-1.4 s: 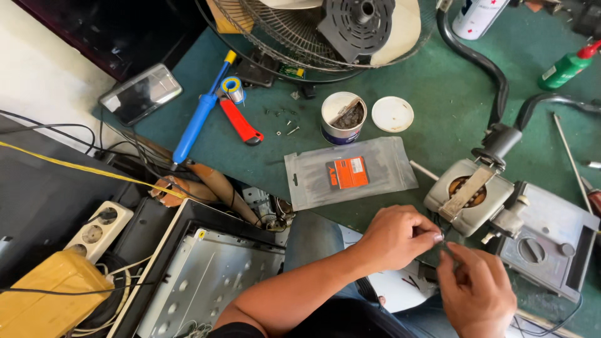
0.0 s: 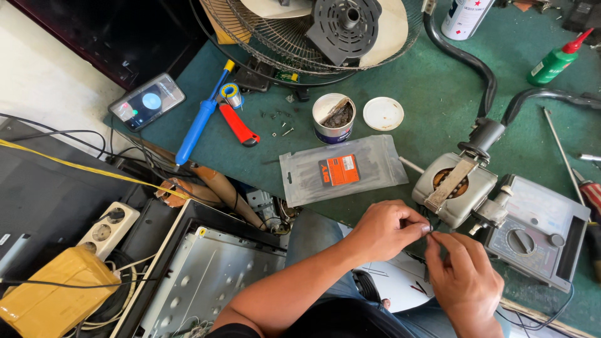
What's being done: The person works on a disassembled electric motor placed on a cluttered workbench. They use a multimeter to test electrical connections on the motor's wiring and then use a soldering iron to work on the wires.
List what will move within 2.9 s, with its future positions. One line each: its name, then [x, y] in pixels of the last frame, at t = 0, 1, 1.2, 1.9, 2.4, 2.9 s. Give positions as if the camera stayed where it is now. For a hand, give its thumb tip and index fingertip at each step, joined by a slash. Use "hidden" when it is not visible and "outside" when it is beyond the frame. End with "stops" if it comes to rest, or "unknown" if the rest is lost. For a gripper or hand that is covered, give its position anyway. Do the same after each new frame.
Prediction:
right hand: [437, 233]/[437, 234] [436, 239]/[434, 235] [433, 236]/[438, 232] [433, 237]/[426, 245] [435, 238]/[438, 234] [436, 235]/[429, 240]

